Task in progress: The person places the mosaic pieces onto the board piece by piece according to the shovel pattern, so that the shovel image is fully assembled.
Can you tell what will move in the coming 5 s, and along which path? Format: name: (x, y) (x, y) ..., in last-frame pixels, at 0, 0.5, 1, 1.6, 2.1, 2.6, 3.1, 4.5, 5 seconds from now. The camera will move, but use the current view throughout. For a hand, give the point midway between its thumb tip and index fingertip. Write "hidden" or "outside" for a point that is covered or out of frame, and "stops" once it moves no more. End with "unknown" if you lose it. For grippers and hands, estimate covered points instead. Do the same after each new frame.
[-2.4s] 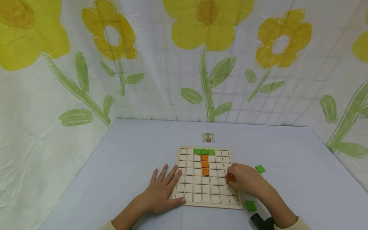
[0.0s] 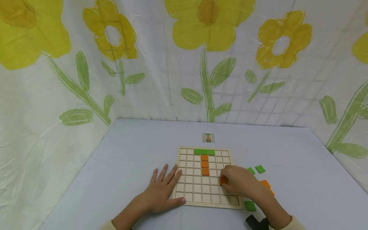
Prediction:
orange square tile: (224, 181) (222, 181) (221, 181) (220, 181) (219, 181) (213, 181) (206, 180) stops
green square tile: (251, 171) (251, 171) (251, 171) (251, 171) (251, 171) (251, 171) (251, 171) (247, 170) (240, 162)
right hand: (221, 183) (220, 183) (218, 184) (217, 184) (215, 185) (210, 184) (202, 183) (248, 174) (258, 185)

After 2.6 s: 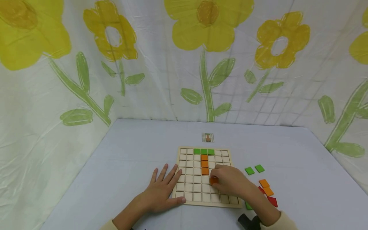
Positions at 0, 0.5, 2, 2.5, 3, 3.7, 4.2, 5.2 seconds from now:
orange square tile: (213, 181) (206, 179) stops
orange square tile: (264, 183) (264, 183) (264, 183) (259, 180) (250, 177) (237, 174) (205, 177) (197, 178)
green square tile: (249, 171) (249, 171) (247, 168) (240, 158) stops
right hand: (210, 183) (202, 182) (247, 173) (257, 184) (248, 180) (233, 177) (203, 182) unknown

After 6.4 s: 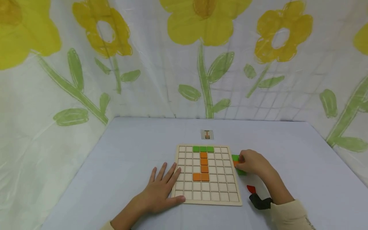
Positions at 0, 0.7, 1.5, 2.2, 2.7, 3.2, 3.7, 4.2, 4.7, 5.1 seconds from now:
orange square tile: (236, 164) (233, 161) (213, 177) stops
orange square tile: (244, 167) (245, 168) (245, 168) (244, 166) (244, 166) (243, 165) (239, 166) (232, 169) (226, 172) (220, 175)
right hand: (236, 166) (231, 161) (212, 177) (243, 169) (242, 168) (241, 168) (237, 169) (230, 172) (222, 175) (217, 177)

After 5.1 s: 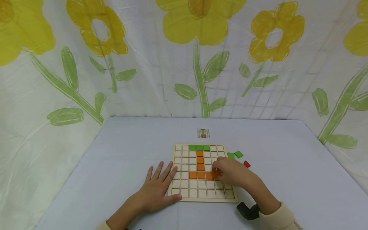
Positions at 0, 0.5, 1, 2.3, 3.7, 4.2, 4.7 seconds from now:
orange square tile: (216, 173) (205, 181) (202, 183) (201, 184) (201, 184) hidden hidden
green square tile: (238, 172) (238, 172) (238, 172) (234, 170) (204, 184) (193, 185) (193, 185)
right hand: (213, 175) (202, 183) (200, 186) (233, 173) (200, 186) (191, 188) (191, 187)

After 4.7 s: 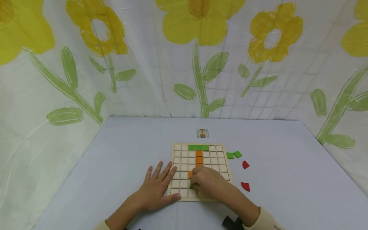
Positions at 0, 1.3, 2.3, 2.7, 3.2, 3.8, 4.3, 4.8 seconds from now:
green square tile: (230, 155) (230, 155) (229, 156) (232, 162) (232, 165) (232, 167) (232, 169) (226, 173)
right hand: (191, 187) (199, 183) (230, 160) (229, 164) (232, 168) (233, 170) (232, 173) (225, 177)

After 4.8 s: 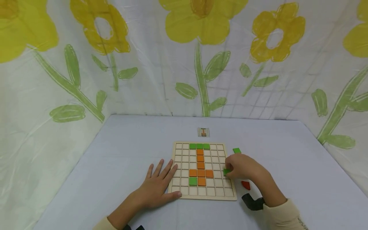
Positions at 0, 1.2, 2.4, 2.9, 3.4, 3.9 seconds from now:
green square tile: (227, 172) (221, 174) (216, 176) stops
right hand: (226, 176) (221, 176) (215, 179) (216, 176) stops

